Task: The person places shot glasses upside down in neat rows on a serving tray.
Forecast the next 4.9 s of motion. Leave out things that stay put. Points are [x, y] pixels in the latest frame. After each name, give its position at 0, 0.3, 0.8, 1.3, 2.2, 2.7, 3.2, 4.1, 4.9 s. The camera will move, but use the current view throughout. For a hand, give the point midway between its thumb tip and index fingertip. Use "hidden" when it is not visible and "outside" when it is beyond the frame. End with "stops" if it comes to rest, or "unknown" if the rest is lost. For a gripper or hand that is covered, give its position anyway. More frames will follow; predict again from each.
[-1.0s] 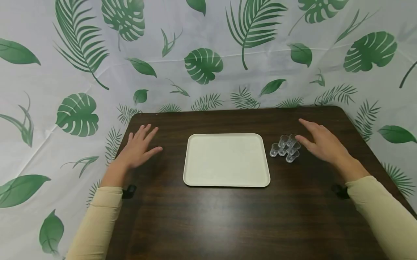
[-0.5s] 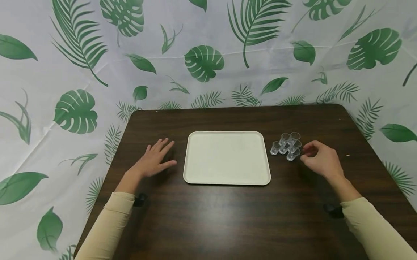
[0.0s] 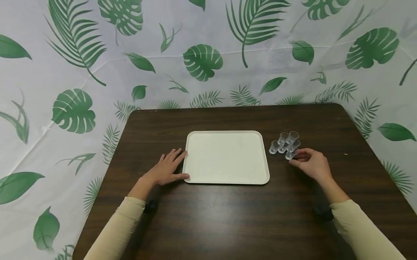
clear shot glass: [291, 153] [290, 154] [290, 155] [292, 157] [266, 144] [228, 144] [201, 150] [191, 151] [191, 152]
right hand: [295, 156] [293, 156] [291, 157] [293, 158] [268, 145] [231, 143] [203, 148] [191, 149] [202, 147]

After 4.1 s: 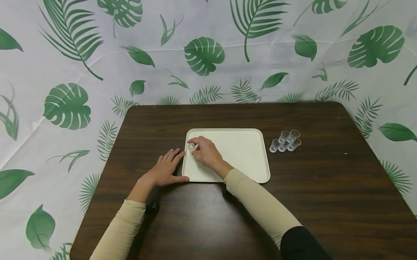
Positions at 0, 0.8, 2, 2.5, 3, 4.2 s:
clear shot glass: [295, 144] [295, 144] [294, 144] [294, 144] [294, 145] [302, 133]
right hand: [192, 147] [204, 144] [299, 145] [294, 145] [294, 145] [303, 132]

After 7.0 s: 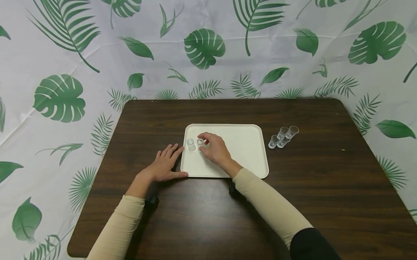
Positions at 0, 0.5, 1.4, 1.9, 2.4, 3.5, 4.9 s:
clear shot glass: [292, 132] [292, 132] [292, 132] [292, 132] [292, 132] [292, 133] [298, 117]
right hand: [201, 143] [202, 143] [239, 129] [301, 126] [297, 131] [293, 134] [298, 117]

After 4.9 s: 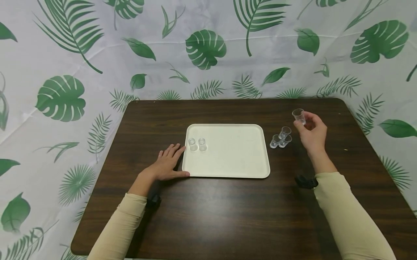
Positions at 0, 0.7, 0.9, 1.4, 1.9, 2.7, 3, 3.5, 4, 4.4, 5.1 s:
clear shot glass: [299, 117] [247, 127] [237, 133] [218, 145] [212, 145] stops
right hand: [300, 117] [250, 127] [239, 133] [224, 142] [216, 145] [213, 147] [213, 148] [214, 150] [231, 142] [280, 138] [287, 141]

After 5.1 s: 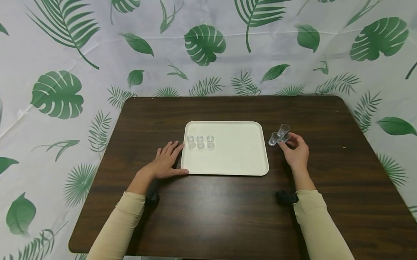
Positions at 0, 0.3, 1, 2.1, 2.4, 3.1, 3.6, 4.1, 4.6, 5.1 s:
clear shot glass: [284, 138] [284, 138] [284, 138] [292, 132] [292, 124] [261, 122] [241, 131] [228, 139] [221, 142] [219, 142]
right hand: [286, 138] [284, 139] [284, 139] [292, 133] [293, 125] [262, 122] [242, 131] [232, 136] [225, 141] [223, 143]

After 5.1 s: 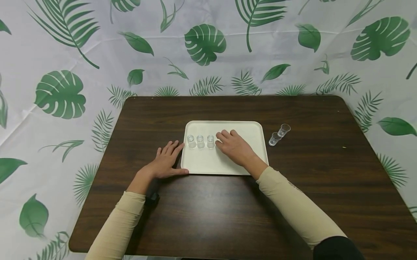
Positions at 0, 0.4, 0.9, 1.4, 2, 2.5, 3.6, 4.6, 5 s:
right hand: [223, 143] [222, 144] [222, 144] [223, 146] [234, 144] [285, 127] [286, 132] [287, 131] [292, 129]

